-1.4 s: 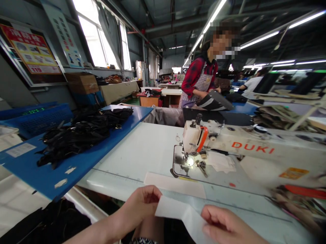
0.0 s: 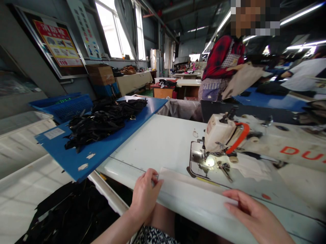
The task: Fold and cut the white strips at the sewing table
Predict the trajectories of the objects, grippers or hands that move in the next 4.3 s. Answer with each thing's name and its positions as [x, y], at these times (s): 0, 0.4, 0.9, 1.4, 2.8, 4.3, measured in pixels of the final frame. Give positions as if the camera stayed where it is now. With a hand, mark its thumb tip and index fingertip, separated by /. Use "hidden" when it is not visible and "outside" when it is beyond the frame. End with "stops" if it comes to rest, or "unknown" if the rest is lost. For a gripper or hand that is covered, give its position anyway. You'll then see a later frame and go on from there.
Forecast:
creased white strip: [191, 198] [191, 197] [193, 196] [192, 195] [185, 191] [187, 191]
left hand: [160, 180]/[157, 177] [160, 179]/[157, 175] [161, 180]/[161, 180] [162, 180]/[162, 181] [207, 220]/[210, 203] [207, 218]/[211, 203]
right hand: [226, 202]/[225, 196] [226, 202]/[224, 193] [228, 203]/[226, 192] [229, 202]/[225, 192] [229, 201]/[223, 188] [269, 198]/[270, 201]

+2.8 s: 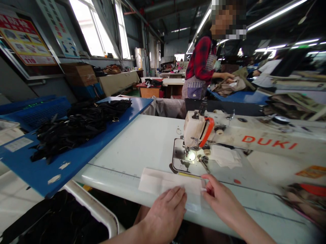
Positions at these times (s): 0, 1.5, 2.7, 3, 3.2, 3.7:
creased white strip: [166, 188] [168, 187] [160, 186] [157, 186] [155, 185] [151, 185]
right hand: [206, 191]/[201, 180] [238, 183]/[240, 185] [186, 182]/[184, 184] [184, 177]/[182, 178] [172, 177]/[170, 180] [162, 177]/[160, 179]

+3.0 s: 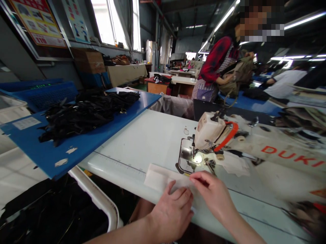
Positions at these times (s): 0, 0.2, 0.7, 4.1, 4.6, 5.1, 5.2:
creased white strip: [164, 184] [161, 183] [157, 182] hidden hidden [141, 105] [143, 107]
right hand: [193, 179]/[191, 180] [181, 178]/[179, 180] [170, 175]/[168, 177] unknown

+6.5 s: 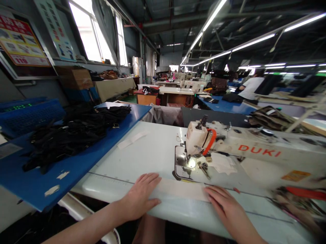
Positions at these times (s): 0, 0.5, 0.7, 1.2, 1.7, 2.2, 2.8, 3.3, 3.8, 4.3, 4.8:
left hand: [156, 201]/[161, 180] [156, 190]/[163, 180] [155, 190]/[163, 181] [141, 190]/[147, 176] [145, 195]/[144, 177] [155, 193]/[162, 182] [172, 191]/[170, 192] [173, 192]/[175, 193] [171, 194]/[175, 193] [172, 191]/[174, 192] [166, 190]/[175, 190]
right hand: [210, 199]/[204, 191] [207, 200]/[203, 184] [206, 198]/[201, 183] [212, 200]/[206, 187] [212, 195]/[207, 189] [207, 196]/[202, 186] [201, 198]/[197, 201] [199, 193]/[195, 197] [201, 197]/[196, 198] [200, 196]/[195, 195] [199, 192]/[194, 193]

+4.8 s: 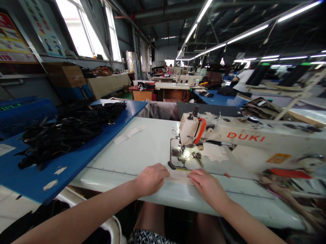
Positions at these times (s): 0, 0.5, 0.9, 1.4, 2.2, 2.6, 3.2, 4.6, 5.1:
long white strip: [178, 177] [175, 176] [164, 176] [153, 174] [136, 170] [121, 166] stops
thin white strip: hidden hidden [139, 191] [129, 184] [117, 210] [156, 190] [191, 187] [190, 182] [191, 182]
left hand: [162, 178]/[170, 177] [161, 176]/[165, 170] [119, 189]/[130, 182] [108, 186]/[120, 177] [92, 213]/[105, 200] [133, 189]/[143, 180] [181, 193]/[185, 189] [192, 188]/[194, 187] [193, 189]/[194, 187]
right hand: [192, 178]/[188, 179] [195, 176]/[187, 171] [186, 198]/[183, 178] [173, 190]/[172, 173] [166, 177]/[167, 168] [159, 163]/[153, 168] [213, 191]/[210, 190] [217, 184]/[210, 179] [215, 184]/[212, 181]

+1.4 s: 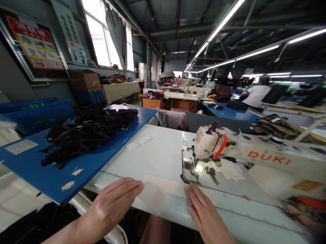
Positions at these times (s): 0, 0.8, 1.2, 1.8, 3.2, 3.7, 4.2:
long white strip: [167, 186] [149, 179] [135, 174] stops
thin white strip: [152, 196] [142, 222] [177, 205] [208, 206] [207, 201] [208, 201] [210, 202]
left hand: [130, 195]/[144, 187] [118, 222]/[132, 210] [156, 201]/[170, 194] [198, 212]/[202, 207] [211, 208]/[212, 207] [211, 209]/[212, 207] [219, 215]/[222, 213]
right hand: [189, 207]/[187, 188] [182, 192]/[181, 181] [178, 176]/[170, 180] [234, 215]/[230, 213] [238, 207]/[228, 199] [236, 207]/[231, 202] [237, 204]/[235, 202]

